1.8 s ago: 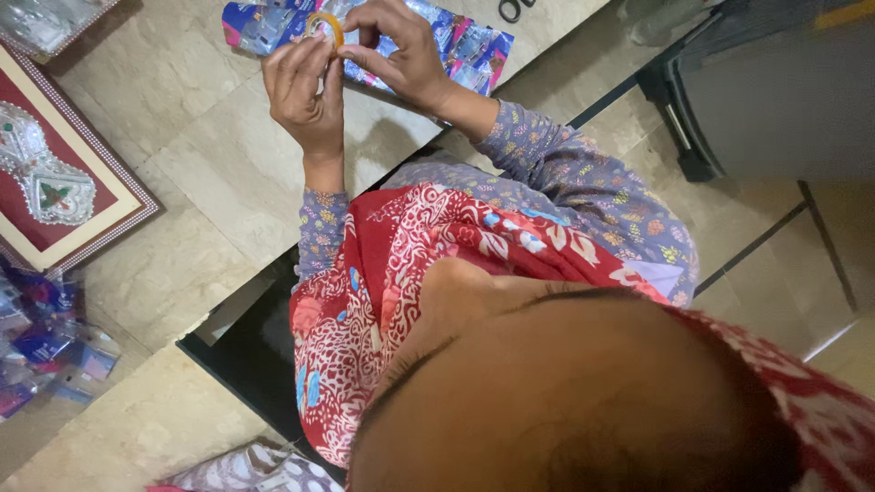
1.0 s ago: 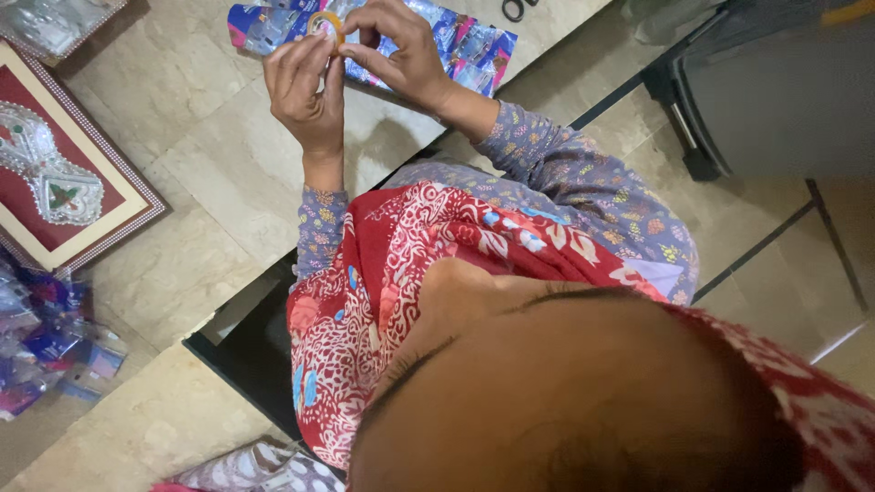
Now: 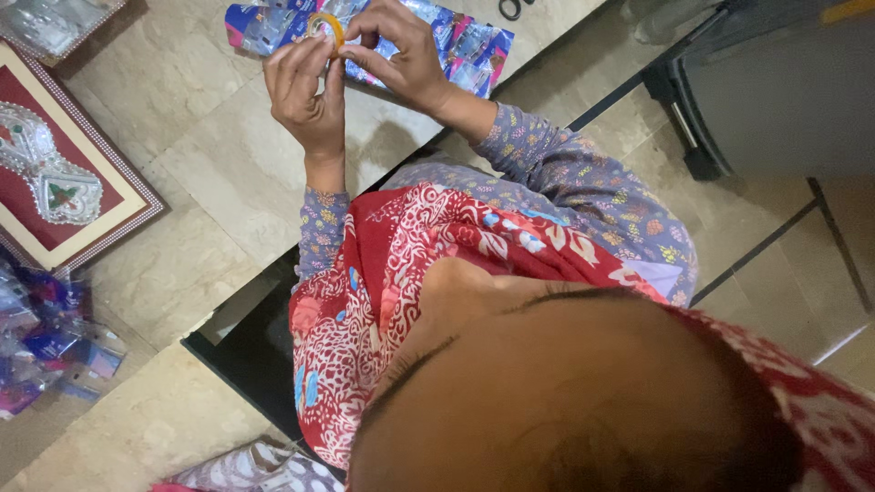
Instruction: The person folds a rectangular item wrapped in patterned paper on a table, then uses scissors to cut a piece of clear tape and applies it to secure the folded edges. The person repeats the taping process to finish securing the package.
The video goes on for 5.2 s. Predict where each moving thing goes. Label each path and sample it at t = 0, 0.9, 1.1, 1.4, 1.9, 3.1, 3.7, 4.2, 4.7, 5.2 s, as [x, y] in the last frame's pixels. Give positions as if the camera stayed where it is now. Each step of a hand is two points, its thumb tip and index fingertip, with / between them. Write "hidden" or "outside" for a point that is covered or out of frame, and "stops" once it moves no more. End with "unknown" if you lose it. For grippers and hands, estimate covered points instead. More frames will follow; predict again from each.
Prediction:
small yellowish roll of clear tape: [324, 31] [328, 32] [329, 31] [328, 31] [326, 32] [328, 36] [335, 46] [339, 59] [336, 55] [338, 52]
right hand: [345, 52]/[352, 35] [348, 52]/[356, 37] [346, 52]/[355, 38] [347, 50]/[354, 33] [346, 51]/[359, 33] [355, 50]/[352, 33] [355, 44]/[358, 34] [354, 47]/[356, 35] [348, 32]/[354, 20] [344, 28]/[351, 18]

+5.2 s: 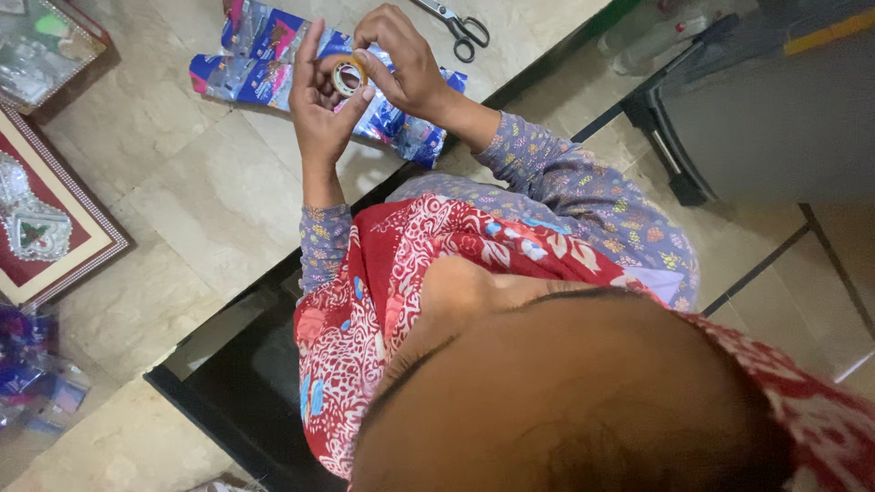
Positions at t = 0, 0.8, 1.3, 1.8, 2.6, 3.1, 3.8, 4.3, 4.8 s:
left hand: [373, 92]/[323, 28] [363, 86]/[330, 38] [368, 81]/[337, 39] [373, 79]/[346, 42] [368, 81]/[329, 19] [375, 86]/[348, 35] stops
right hand: [355, 55]/[363, 46] [358, 51]/[364, 42] [357, 44]/[362, 37] [359, 31]/[365, 24] [357, 38]/[363, 30] [356, 35]/[364, 27] [375, 68]/[369, 31] [368, 65]/[361, 37] [365, 49]/[367, 39]

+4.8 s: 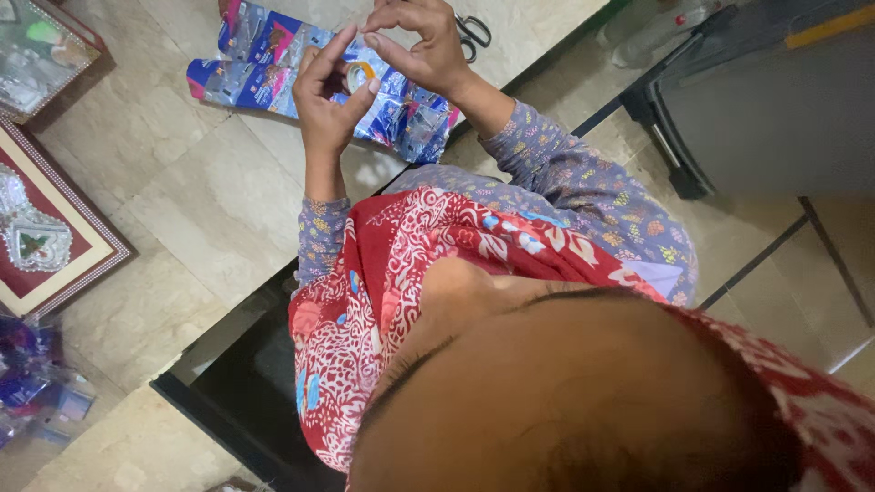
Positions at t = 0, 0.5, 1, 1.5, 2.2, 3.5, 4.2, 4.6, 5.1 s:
small yellowish roll of clear tape: [361, 78] [369, 71] [377, 73] [377, 75] [376, 80] [337, 56] [341, 64] [339, 69] [337, 73]
left hand: [378, 83]/[349, 28] [389, 78]/[356, 28] [395, 80]/[363, 32] [394, 82]/[367, 35] [393, 87]/[369, 42] [356, 65]/[319, 21] [343, 62]/[324, 24] [340, 64]/[325, 28] [339, 71]/[319, 27]
right hand: [371, 39]/[373, 28] [372, 29]/[374, 22] [375, 29]/[377, 23] [376, 33]/[383, 24] [391, 34]/[373, 33] [357, 80]/[354, 64] [357, 82]/[351, 78] [356, 84]/[350, 81] [352, 82]/[347, 85]

